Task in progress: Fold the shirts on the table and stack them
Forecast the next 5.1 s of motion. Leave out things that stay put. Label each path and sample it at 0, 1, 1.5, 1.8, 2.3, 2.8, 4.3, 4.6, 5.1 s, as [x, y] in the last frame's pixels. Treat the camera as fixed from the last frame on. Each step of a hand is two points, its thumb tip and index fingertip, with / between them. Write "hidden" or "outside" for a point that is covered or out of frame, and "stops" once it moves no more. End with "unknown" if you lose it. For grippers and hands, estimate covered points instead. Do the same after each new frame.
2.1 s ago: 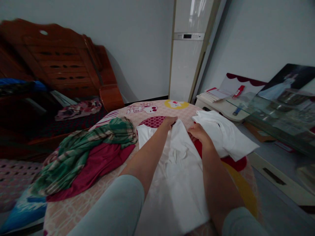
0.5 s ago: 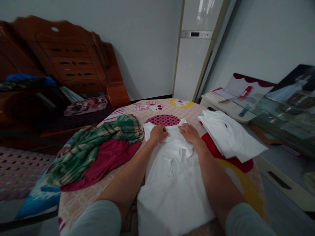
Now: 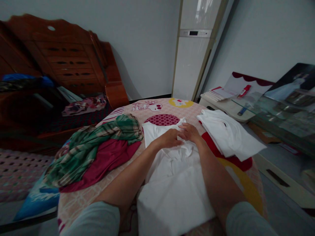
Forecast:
left hand: [181, 143]/[186, 141] [167, 130]/[167, 130] [167, 132]/[166, 133] [168, 130]/[167, 132] [166, 132]/[166, 131] [177, 136]/[180, 135] [162, 131]/[162, 132] [162, 133]/[161, 133] [160, 132]/[162, 130]
right hand: [181, 130]/[178, 128] [196, 124]/[193, 124] [184, 127]/[187, 125] [186, 125]/[188, 124] [188, 124]/[189, 123] [185, 139]/[184, 140] [183, 137]/[182, 138] stops

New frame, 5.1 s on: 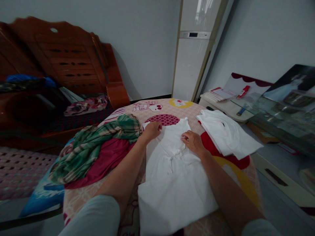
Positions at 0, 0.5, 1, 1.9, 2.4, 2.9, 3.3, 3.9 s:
white sleeveless shirt: [175, 171] [176, 172] [177, 169] [178, 171] [178, 172] [178, 161] [175, 149] [173, 149]
left hand: [160, 132]/[163, 130] [170, 143]/[173, 135] [168, 144]/[166, 147] [161, 187]/[168, 177] [162, 185]/[170, 177] [161, 137]/[166, 135] [160, 129]/[162, 127] [170, 143]/[169, 133]
right hand: [182, 139]/[181, 138] [179, 141]/[181, 138] [194, 148]/[189, 148] [198, 170]/[196, 168] [195, 173]/[191, 170] [197, 134]/[191, 133] [187, 128]/[184, 128] [180, 138]/[178, 132]

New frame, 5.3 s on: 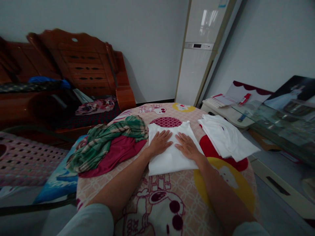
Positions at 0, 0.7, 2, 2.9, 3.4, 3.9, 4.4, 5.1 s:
white sleeveless shirt: [174, 149] [174, 149] [172, 149] [175, 148] [176, 148] [178, 154] [178, 156] [176, 157]
left hand: [171, 143]/[172, 134] [150, 140]/[146, 148] [157, 135]/[154, 130] [155, 132]/[155, 127] [156, 130]/[155, 124] [156, 150]/[164, 145] [154, 161]/[160, 160] [163, 142]/[159, 143]
right hand: [175, 145]/[175, 136] [176, 145]/[175, 136] [176, 144]/[175, 136] [186, 129]/[187, 127] [186, 126]/[187, 124] [198, 143]/[196, 142] [201, 150]/[198, 151] [182, 141]/[178, 138]

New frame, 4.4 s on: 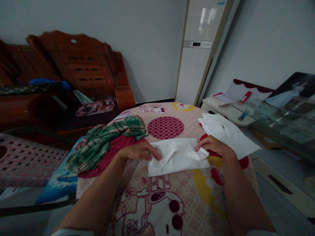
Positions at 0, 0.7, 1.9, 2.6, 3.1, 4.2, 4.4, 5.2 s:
left hand: [154, 161]/[159, 160] [163, 141]/[159, 142] [172, 148]/[177, 144] [172, 148]/[177, 144] [174, 157]/[180, 148] unknown
right hand: [201, 150]/[198, 151] [182, 140]/[178, 137] [193, 141]/[193, 141] [193, 141]/[191, 139] [193, 138]/[189, 135] [179, 146]/[175, 138] stops

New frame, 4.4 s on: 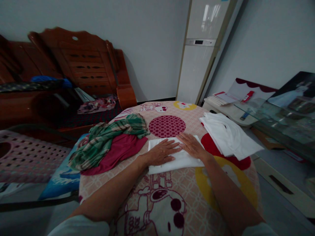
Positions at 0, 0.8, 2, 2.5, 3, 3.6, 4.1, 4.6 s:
white sleeveless shirt: [177, 154] [177, 154] [178, 154] [178, 149] stops
left hand: [174, 160]/[182, 150] [173, 150]/[177, 140] [159, 142]/[156, 141] [159, 135]/[156, 132] [156, 137]/[155, 132] [155, 133]/[151, 138] [154, 133]/[151, 138] [153, 132]/[152, 137]
right hand: [180, 145]/[176, 137] [180, 145]/[176, 137] [193, 138]/[193, 136] [195, 135]/[197, 135] [195, 136]/[197, 136] [195, 135]/[199, 139] [197, 134]/[200, 139] [197, 134]/[202, 140]

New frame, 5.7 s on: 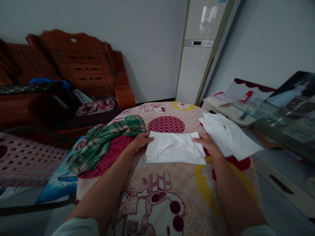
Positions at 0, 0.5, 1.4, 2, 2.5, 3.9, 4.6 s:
white sleeveless shirt: [175, 148] [175, 148] [231, 127] [230, 134] stops
green plaid shirt: [101, 138] [101, 138] [101, 138] [101, 138] hidden [155, 137] [160, 140]
left hand: [156, 140]/[154, 141] [154, 140]/[153, 140] [221, 109]/[220, 102] [175, 128]/[178, 124] unknown
right hand: [193, 140]/[192, 139] [194, 141]/[193, 139] [249, 139]/[251, 139] [204, 133]/[202, 128] [180, 137]/[177, 137] [203, 133]/[201, 130] [164, 152]/[161, 145]

